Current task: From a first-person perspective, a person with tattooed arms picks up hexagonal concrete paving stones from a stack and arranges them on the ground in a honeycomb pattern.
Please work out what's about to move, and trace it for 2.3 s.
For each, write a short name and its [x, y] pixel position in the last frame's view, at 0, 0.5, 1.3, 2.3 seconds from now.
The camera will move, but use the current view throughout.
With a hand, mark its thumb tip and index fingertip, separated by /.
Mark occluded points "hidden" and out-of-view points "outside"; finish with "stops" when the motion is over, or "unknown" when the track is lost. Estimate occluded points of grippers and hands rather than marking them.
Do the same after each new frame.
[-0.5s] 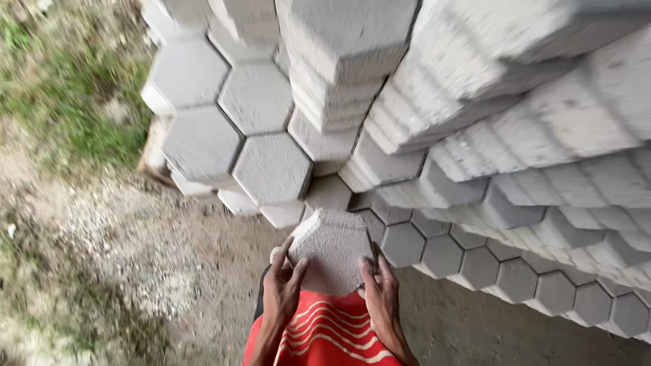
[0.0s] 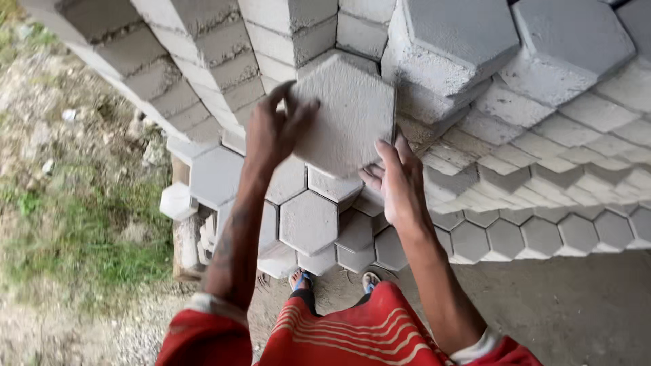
gray hexagonal concrete paving stone: [341, 114] [333, 95] [327, 92] [339, 62]
left hand: [319, 105]/[294, 84] [307, 114]/[282, 76] [326, 151]/[279, 99] [315, 104]/[285, 65]
right hand: [381, 143]/[380, 140] [355, 123]/[386, 116] [343, 131]/[384, 113] [338, 113]/[376, 94]

